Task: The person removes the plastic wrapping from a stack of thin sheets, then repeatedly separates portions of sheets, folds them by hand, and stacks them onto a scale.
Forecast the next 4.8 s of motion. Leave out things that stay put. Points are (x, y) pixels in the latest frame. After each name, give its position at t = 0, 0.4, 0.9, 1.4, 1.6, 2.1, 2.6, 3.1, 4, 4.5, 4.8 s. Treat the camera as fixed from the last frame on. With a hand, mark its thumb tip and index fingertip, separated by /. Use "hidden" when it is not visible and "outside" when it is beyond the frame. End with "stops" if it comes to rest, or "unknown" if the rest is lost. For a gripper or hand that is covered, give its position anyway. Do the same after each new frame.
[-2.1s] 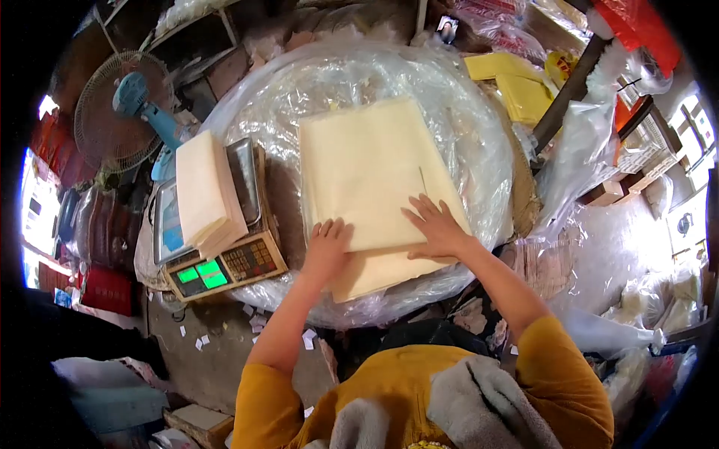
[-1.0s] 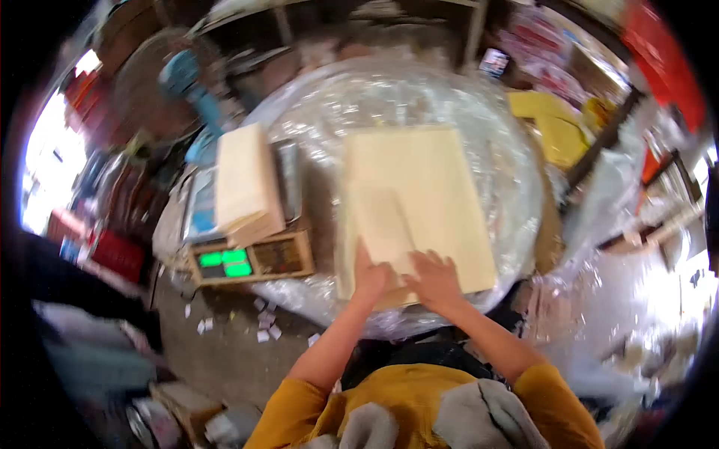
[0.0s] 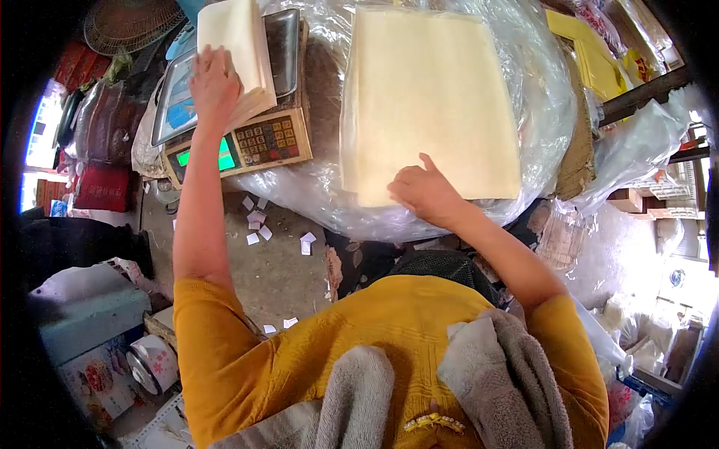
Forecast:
thin cream-colored sheet: (430, 107) (430, 107) (444, 94) (454, 75) outside (456, 104) (443, 93) (440, 101) (436, 133) (435, 117) (437, 117)
left hand: (223, 69)/(219, 43) (324, 151)/(299, 114) (397, 192)/(402, 173) (425, 150)/(420, 109) (424, 151)/(423, 109) (381, 139)/(396, 129) (365, 111)/(359, 94) (406, 151)/(397, 117) (371, 168)/(377, 150) (409, 168)/(404, 128) (382, 144)/(377, 120)
right hand: (402, 194)/(401, 191) (396, 196)/(398, 197) (428, 161)/(424, 147) (490, 81)/(481, 76) (600, 18)/outside (481, 184)/(470, 168) (503, 137)/(504, 128) (475, 135)/(481, 111) (479, 181)/(472, 167) (463, 157)/(475, 113) (476, 166)/(477, 134)

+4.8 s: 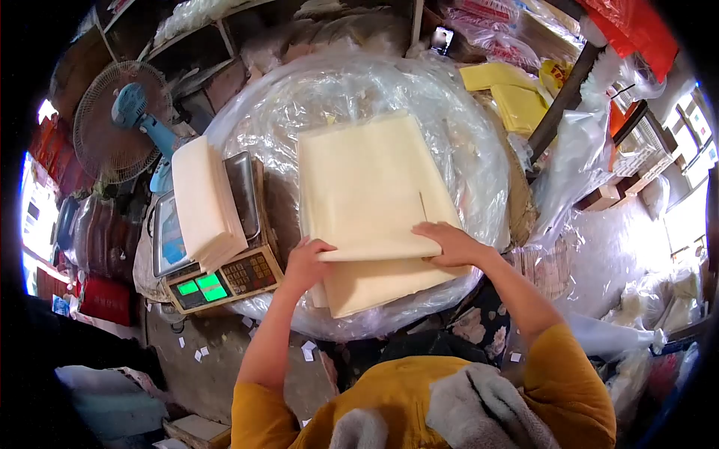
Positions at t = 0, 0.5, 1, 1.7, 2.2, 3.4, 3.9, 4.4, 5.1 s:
thin cream-colored sheet: (374, 227) (379, 217) (387, 234) (190, 204) (207, 204) (198, 197) stops
thin cream-colored sheet: (362, 159) (362, 159) (362, 159) (362, 159) (362, 159) (362, 195) (410, 48) (387, 214) (372, 211)
left hand: (338, 260)/(330, 241) (357, 224)/(343, 206) (373, 254)/(359, 243) (182, 225)/(171, 201) (203, 210)/(198, 191) (379, 259)/(368, 235) (387, 256)/(370, 216) (342, 264)/(349, 257) (357, 250)/(339, 221)
right hand: (422, 254)/(417, 226) (407, 214)/(412, 191) (410, 236)/(419, 223) (388, 259)/(383, 247) (369, 290)/(362, 283) (396, 205)/(401, 205) (488, 51)/(478, 34) (449, 265)/(437, 251) (431, 200)/(438, 187)

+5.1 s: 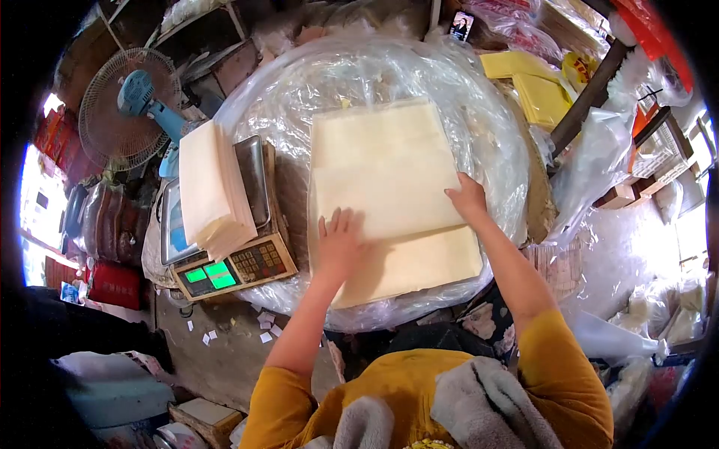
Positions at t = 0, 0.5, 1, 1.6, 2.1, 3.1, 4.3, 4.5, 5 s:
thin cream-colored sheet: (388, 200) (389, 202) (362, 215) (392, 211) (391, 213) (363, 227) (209, 185) (202, 180) (202, 180)
thin cream-colored sheet: (380, 137) (380, 137) (380, 137) (380, 137) (380, 137) (380, 137) (380, 137) (380, 137) (384, 205)
left hand: (371, 240)/(353, 210) (368, 246)/(358, 218) (320, 231)/(287, 211) (365, 251)/(346, 222) (354, 254)/(348, 233) (368, 249)/(342, 223) (210, 204)/(198, 179) (291, 256)/(243, 233) (373, 291)/(375, 273)
right hand: (449, 190)/(456, 176) (424, 215)/(424, 192) (408, 233)/(387, 218) (435, 231)/(441, 216) (439, 249)/(434, 217) (395, 256)/(403, 232) (370, 301)/(373, 295) (370, 293)/(373, 290) (400, 265)/(395, 250)

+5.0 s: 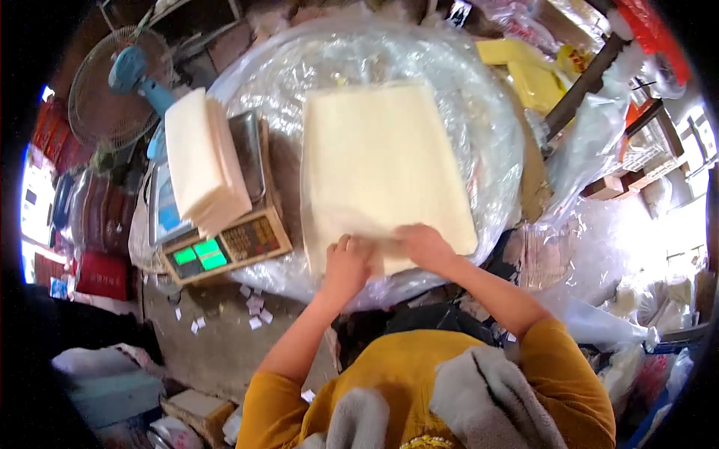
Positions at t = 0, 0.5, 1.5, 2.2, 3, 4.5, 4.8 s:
thin cream-colored sheet: (384, 177) (385, 160) (478, 6) (393, 176) (385, 177) (396, 202) (382, 192)
left hand: (371, 268)/(372, 249) (393, 232)/(382, 185) (394, 217)/(384, 173) (338, 240)/(347, 227) (371, 225)/(356, 193) (342, 242)/(344, 225) (346, 222)/(330, 201)
right hand: (398, 240)/(393, 226) (412, 188)/(413, 182) outside (482, 235)/(469, 215) (443, 172)/(450, 155) (437, 240)/(426, 226) (431, 207)/(434, 202)

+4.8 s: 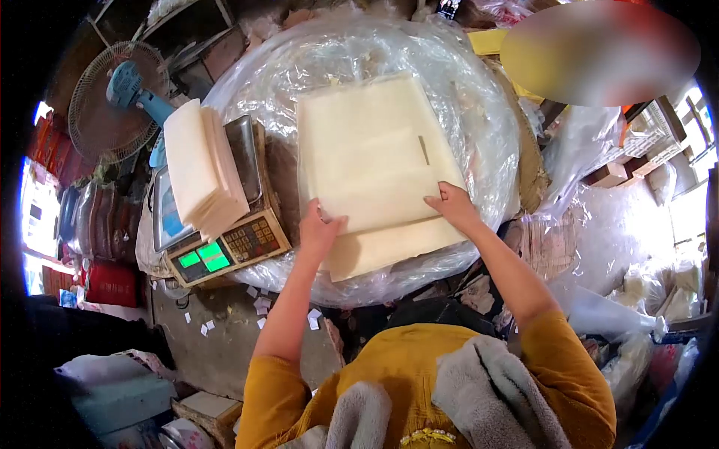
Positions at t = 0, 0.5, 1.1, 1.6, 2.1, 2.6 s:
left hand: (343, 219)/(327, 200) (362, 230)/(350, 199) (359, 182)/(344, 163) (364, 184)/(348, 165) stops
right hand: (427, 201)/(430, 196) (413, 219)/(408, 174) (422, 172)/(436, 164) (404, 181)/(404, 156) stops

